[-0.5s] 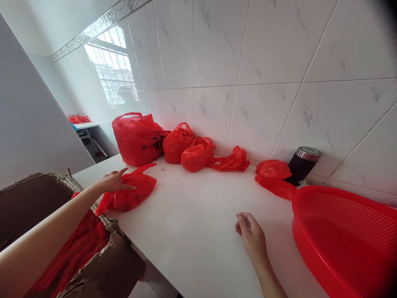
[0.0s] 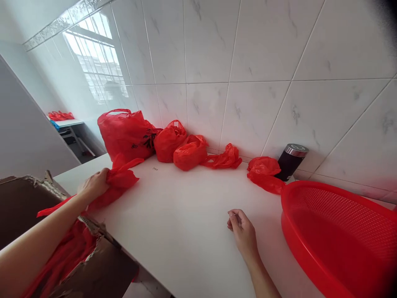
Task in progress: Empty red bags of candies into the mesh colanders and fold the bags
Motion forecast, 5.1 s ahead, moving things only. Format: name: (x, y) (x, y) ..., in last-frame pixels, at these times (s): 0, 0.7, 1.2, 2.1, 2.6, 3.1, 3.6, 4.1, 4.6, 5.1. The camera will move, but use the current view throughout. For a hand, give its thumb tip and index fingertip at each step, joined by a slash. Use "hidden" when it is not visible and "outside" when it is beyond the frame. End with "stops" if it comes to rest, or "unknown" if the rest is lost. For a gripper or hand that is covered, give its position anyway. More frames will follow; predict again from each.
red plastic bag: (114, 185) (138, 182) hidden hidden hidden hidden hidden hidden hidden hidden
red plastic bag: (264, 167) (264, 167) (264, 167) (258, 217) (280, 216) (245, 197) (239, 259) (250, 264) (247, 256) (259, 239)
red plastic bag: (268, 184) (268, 184) (268, 184) (256, 186) (238, 189) (238, 189) (238, 189) (211, 186) (222, 130) (238, 165)
left hand: (115, 178)/(111, 173) (196, 196)/(196, 179) (246, 205)/(242, 193) unknown
right hand: (231, 212)/(228, 217) (271, 214)/(279, 205) (274, 209)/(274, 199) (263, 222)/(258, 208) (285, 230)/(294, 220) (290, 227)/(290, 232) (276, 219)/(270, 215) (211, 197)/(212, 187) (224, 147)/(227, 140) (216, 239)/(222, 231)

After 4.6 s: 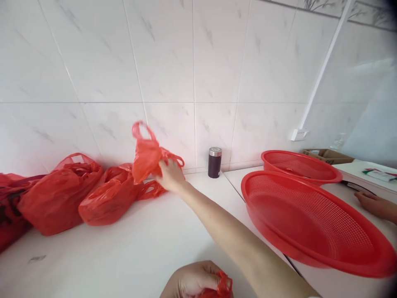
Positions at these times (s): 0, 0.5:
red plastic bag: (218, 287) (232, 262)
red plastic bag: (148, 157) (176, 189)
right hand: (158, 174)/(159, 165) outside/(183, 289)

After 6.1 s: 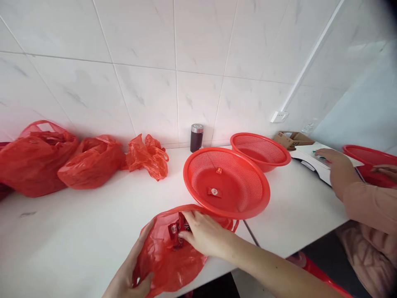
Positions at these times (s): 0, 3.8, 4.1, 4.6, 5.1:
red plastic bag: (174, 252) (156, 227) (156, 229) (156, 218) (166, 239)
left hand: (153, 268)/(151, 224) (166, 187)/(157, 186) (149, 170)/(150, 188) (141, 200)/(149, 203) (147, 206)/(160, 196)
right hand: (180, 236)/(179, 217) (138, 170)/(131, 169) (158, 173)/(152, 168) (161, 180)/(152, 179) (172, 202)/(178, 212)

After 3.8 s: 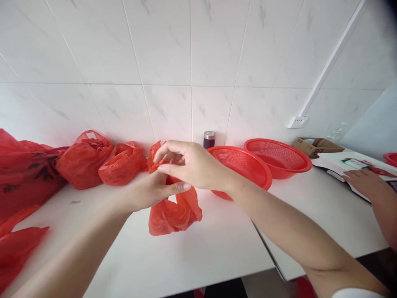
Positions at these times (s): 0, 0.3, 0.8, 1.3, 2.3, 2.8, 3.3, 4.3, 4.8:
red plastic bag: (175, 211) (173, 215) (172, 208) (181, 226) (190, 216) (193, 224) (186, 224) (174, 235) (176, 231)
left hand: (183, 182)/(175, 181) (170, 168)/(170, 183) (162, 193)/(168, 197) (166, 199)/(176, 193) (173, 200)/(173, 207) (181, 196)/(183, 203) (169, 208)/(172, 214) (146, 214)/(146, 229) (159, 213)/(160, 205)
right hand: (164, 165)/(159, 165) (177, 171)/(172, 167) (178, 178)/(171, 177) (187, 197)/(191, 206) (212, 220)/(210, 220) (201, 215)/(198, 207) (204, 214)/(192, 213) (203, 222)/(198, 223) (196, 219)/(192, 218)

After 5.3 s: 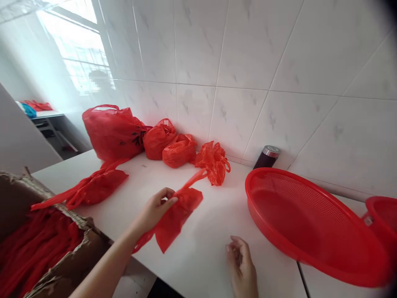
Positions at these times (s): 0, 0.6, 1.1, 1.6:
red plastic bag: (177, 215) (111, 178) stops
red plastic bag: (213, 163) (213, 163) (215, 161) (202, 225)
left hand: (175, 196)/(176, 200) (175, 204)/(177, 199) (220, 180)/(216, 174) (176, 230)/(180, 226)
right hand: (232, 244)/(232, 239) (225, 247)/(223, 247) (226, 242)/(223, 246) (232, 234)/(230, 227)

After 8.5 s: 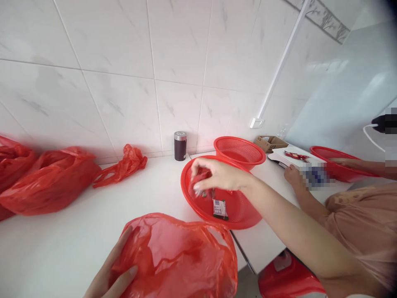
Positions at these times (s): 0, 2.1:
right hand: (195, 189)/(196, 178) (194, 245)/(183, 236)

